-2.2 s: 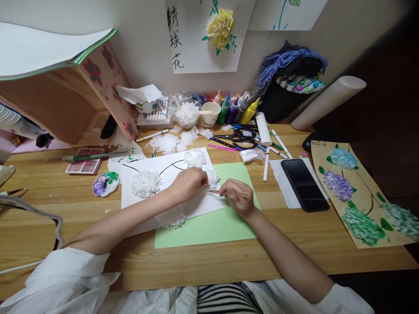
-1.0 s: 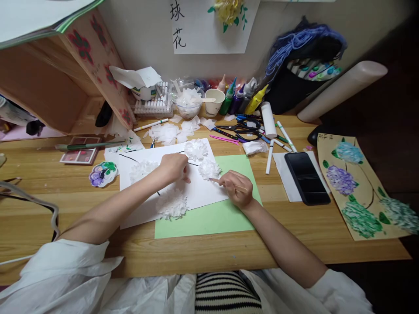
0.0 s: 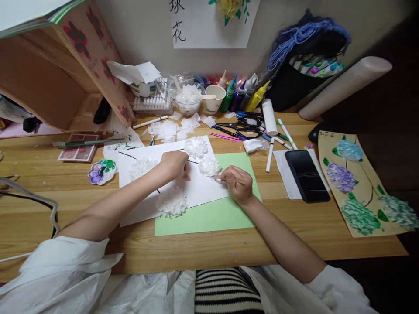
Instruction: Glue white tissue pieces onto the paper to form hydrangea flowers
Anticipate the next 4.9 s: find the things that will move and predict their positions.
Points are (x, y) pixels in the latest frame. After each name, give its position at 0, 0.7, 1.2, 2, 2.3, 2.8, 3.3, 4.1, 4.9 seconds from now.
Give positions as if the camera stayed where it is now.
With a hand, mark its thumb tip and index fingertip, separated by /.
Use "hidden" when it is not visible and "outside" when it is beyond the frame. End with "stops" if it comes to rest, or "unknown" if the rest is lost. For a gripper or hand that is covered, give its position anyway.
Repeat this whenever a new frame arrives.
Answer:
wooden craft stick: (229, 179) (228, 179) (237, 183) (241, 176) (245, 174) (248, 169) (247, 176) (240, 174) (247, 179)
white tissue piece: hidden hidden hidden (177, 127) (174, 129) (211, 179) (204, 174) hidden hidden
white tissue piece: hidden hidden hidden hidden hidden hidden hidden (164, 139) (211, 181)
left hand: (190, 180)/(183, 172) (190, 180)/(183, 172) (186, 175)/(181, 169) (175, 132)/(176, 133) (179, 129)/(180, 130) (208, 179)/(207, 180) (204, 170)/(203, 170) (162, 137)/(163, 137) (207, 176)/(209, 178)
right hand: (225, 171)/(222, 181) (226, 174)/(221, 183) (239, 174)/(227, 185) (244, 167)/(231, 178) (248, 165)/(233, 176) (259, 159)/(244, 167) (252, 166)/(236, 175) (249, 163)/(234, 173) (257, 169)/(239, 179)

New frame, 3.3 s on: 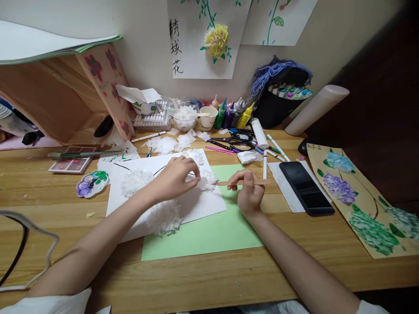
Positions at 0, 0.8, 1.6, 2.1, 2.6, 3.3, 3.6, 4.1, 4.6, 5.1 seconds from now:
wooden craft stick: (244, 182) (237, 182) (244, 185) (229, 186) (222, 189) (228, 186) (224, 190) (246, 186) (246, 185) (225, 190)
white tissue piece: hidden (162, 150) (208, 191) (207, 188) (204, 186) hidden hidden hidden hidden hidden
left hand: (199, 177)/(199, 179) (159, 148)/(161, 149) (203, 185)/(206, 188) (199, 181)/(203, 183) (186, 191)/(186, 192) (187, 190)/(186, 192) (187, 191)/(186, 192) (207, 186)/(204, 186) (201, 188)/(200, 191) (199, 192)/(198, 196)
right hand: (247, 171)/(233, 183) (244, 169)/(231, 181) (253, 174)/(236, 186) (226, 179)/(220, 189) (218, 184)/(215, 193) (224, 177)/(220, 190) (220, 184)/(217, 194) (252, 175)/(235, 187) (252, 174)/(235, 186) (219, 185)/(217, 194)

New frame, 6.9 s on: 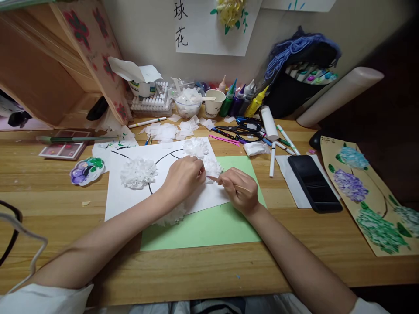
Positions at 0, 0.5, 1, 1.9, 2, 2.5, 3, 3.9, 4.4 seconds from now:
wooden craft stick: (228, 184) (228, 176) (227, 184) (224, 179) (225, 175) (236, 174) (237, 178) (220, 182) (221, 179)
white tissue piece: hidden hidden hidden hidden hidden hidden (161, 138) (202, 175) (201, 176)
left hand: (201, 171)/(200, 174) (186, 180)/(182, 178) (186, 180)/(183, 179) (186, 181)/(184, 179) (185, 180)/(183, 179) (180, 174)/(182, 176) (163, 146)/(161, 147) (197, 171)/(196, 174) (191, 181)/(192, 174)
right hand: (223, 179)/(218, 186) (222, 167)/(219, 178) (225, 178)/(218, 187) (219, 172)/(215, 182) (221, 167)/(217, 177) (241, 161)/(227, 174) (241, 167)/(227, 178) (217, 175)/(213, 185) (215, 171)/(212, 181)

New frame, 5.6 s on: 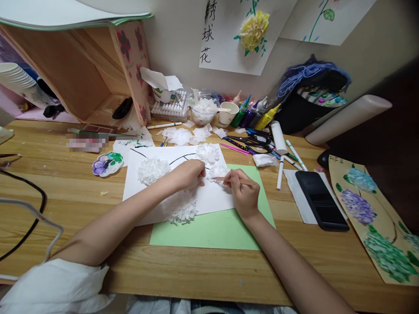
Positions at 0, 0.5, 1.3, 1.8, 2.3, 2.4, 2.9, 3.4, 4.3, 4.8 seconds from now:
wooden craft stick: (233, 181) (239, 186) (245, 190) (266, 191) (247, 195) (250, 196) (238, 187) (239, 179) (236, 191) (235, 193)
white tissue piece: hidden hidden (183, 134) (221, 180) (219, 184) (219, 182) (217, 179) hidden hidden hidden
left hand: (201, 184)/(203, 178) (201, 184)/(203, 179) (180, 139)/(180, 140) (219, 180)/(216, 182) (212, 178)/(211, 182) (211, 177)/(211, 182) (202, 189)/(199, 184) (200, 193)/(198, 187) stops
right hand: (232, 172)/(225, 182) (240, 177)/(229, 187) (246, 181)/(233, 189) (274, 182)/(252, 188) (245, 187)/(237, 197) (246, 188)/(238, 197) (235, 180)/(230, 190) (235, 169)/(229, 181) (234, 184)/(230, 194) (231, 187)/(227, 196)

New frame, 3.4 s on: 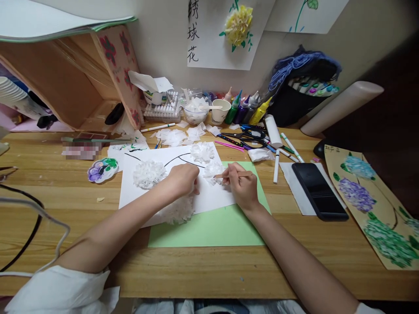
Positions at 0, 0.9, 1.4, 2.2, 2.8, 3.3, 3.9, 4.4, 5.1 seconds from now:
wooden craft stick: (233, 175) (230, 188) (229, 190) (229, 186) (232, 173) (231, 184) (230, 178) (229, 183) (242, 185)
left hand: (196, 192)/(194, 187) (195, 193)/(194, 187) (196, 193)/(194, 187) (196, 193)/(194, 187) (196, 194)/(194, 187) (195, 193)/(194, 187) (196, 193)/(194, 187) (196, 194)/(195, 187) (176, 136)/(174, 136)
right hand: (229, 166)/(224, 178) (228, 181)/(224, 191) (225, 184)/(222, 193) (223, 181)/(222, 191) (227, 164)/(222, 175) (229, 175)/(225, 188) (227, 168)/(222, 180) (227, 175)/(223, 187) (241, 176)/(230, 186)

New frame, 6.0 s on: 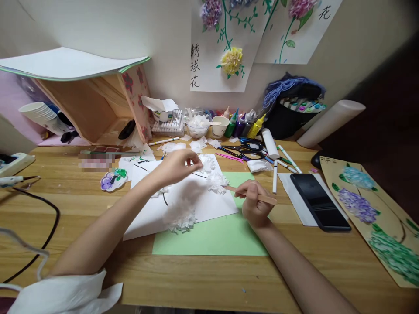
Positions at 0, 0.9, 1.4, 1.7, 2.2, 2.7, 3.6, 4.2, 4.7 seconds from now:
wooden craft stick: (250, 194) (229, 192) (232, 186) (236, 195) (226, 197) (227, 190) (230, 191) (228, 192) (225, 187)
white tissue piece: (202, 167) (213, 189) hidden hidden hidden hidden hidden hidden hidden
left hand: (202, 164)/(199, 168) (196, 197)/(194, 191) (195, 196)/(194, 195) stops
right hand: (250, 184)/(237, 193) (225, 185)/(223, 196) (228, 177)/(223, 187) (234, 186)/(227, 199) (219, 190)/(219, 201) (219, 182)/(219, 193) (227, 183)/(223, 194) (223, 185)/(222, 196) (218, 178)/(220, 191)

